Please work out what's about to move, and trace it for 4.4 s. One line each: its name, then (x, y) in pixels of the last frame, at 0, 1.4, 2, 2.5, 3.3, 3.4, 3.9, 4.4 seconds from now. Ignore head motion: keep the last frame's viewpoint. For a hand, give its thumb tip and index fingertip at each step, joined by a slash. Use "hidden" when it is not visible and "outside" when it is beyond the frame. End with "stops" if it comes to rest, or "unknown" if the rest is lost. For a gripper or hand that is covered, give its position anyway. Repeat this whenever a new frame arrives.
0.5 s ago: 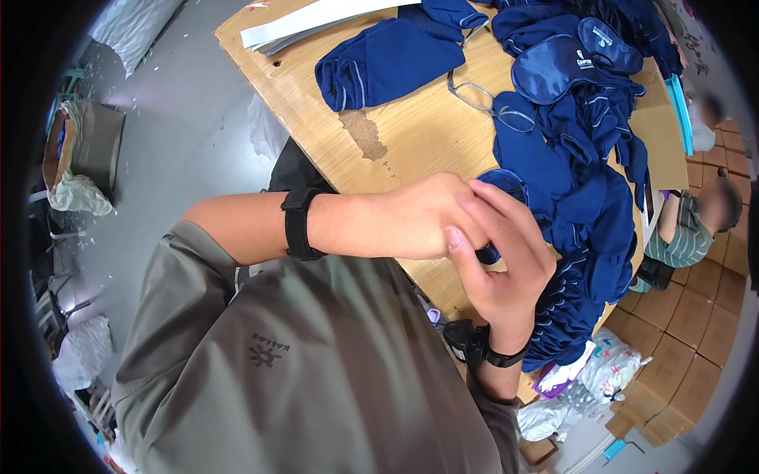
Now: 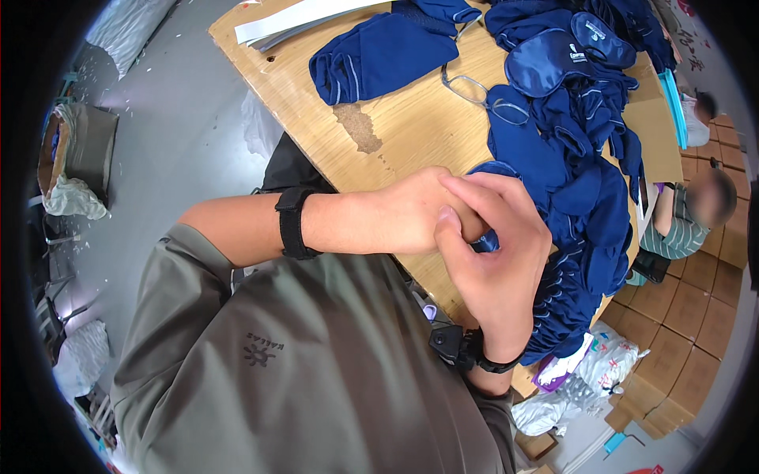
left hand: (460, 242)/(449, 238) (469, 227)/(482, 219) (472, 238)/(482, 228) (467, 236)/(482, 228) (457, 243)/(484, 234) (456, 242)/(478, 231) (419, 255)/(441, 241) (424, 239)/(445, 215)
right hand: (452, 215)/(460, 181) (434, 193)/(433, 179) (446, 181)/(450, 173) (446, 179)/(451, 172) (435, 188)/(440, 182) (437, 186)/(437, 180) (407, 172)/(414, 173) (412, 173)/(421, 173)

